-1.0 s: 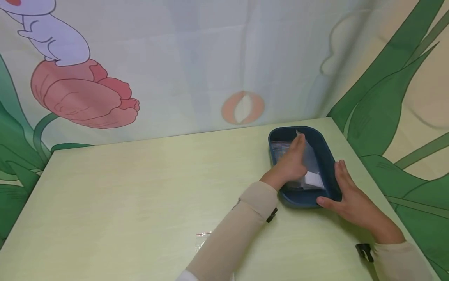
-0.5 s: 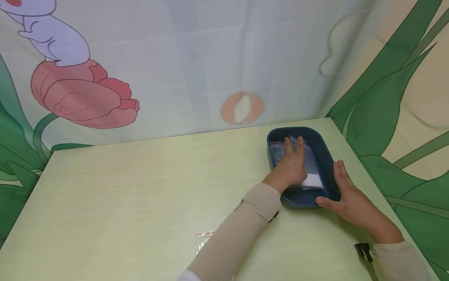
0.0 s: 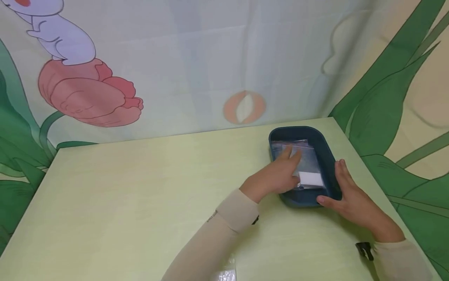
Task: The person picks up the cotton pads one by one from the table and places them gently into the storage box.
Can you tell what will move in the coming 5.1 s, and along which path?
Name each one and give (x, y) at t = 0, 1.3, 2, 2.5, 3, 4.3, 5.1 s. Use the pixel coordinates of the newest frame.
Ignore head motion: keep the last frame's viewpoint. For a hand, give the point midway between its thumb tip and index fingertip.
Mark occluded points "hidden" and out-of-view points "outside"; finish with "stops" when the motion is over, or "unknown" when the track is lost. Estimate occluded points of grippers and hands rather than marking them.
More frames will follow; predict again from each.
clear zip bag with white cotton pad: (227, 271) (213, 257) (212, 212) (197, 198) (185, 176) (152, 162) (161, 157)
left hand: (293, 163) (204, 220) (204, 183) (188, 177) (185, 176) (156, 161) (166, 154)

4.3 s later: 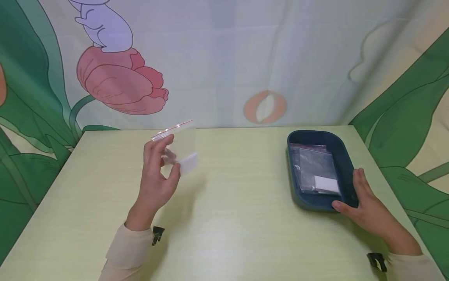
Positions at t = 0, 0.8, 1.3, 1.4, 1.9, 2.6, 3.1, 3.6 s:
clear zip bag with white cotton pad: (178, 150) (187, 146) (261, 148) (272, 147) (307, 151) (322, 167) stops
left hand: (180, 151) (190, 144) (252, 138) (262, 138) (293, 141) (313, 153) (316, 158) (316, 159)

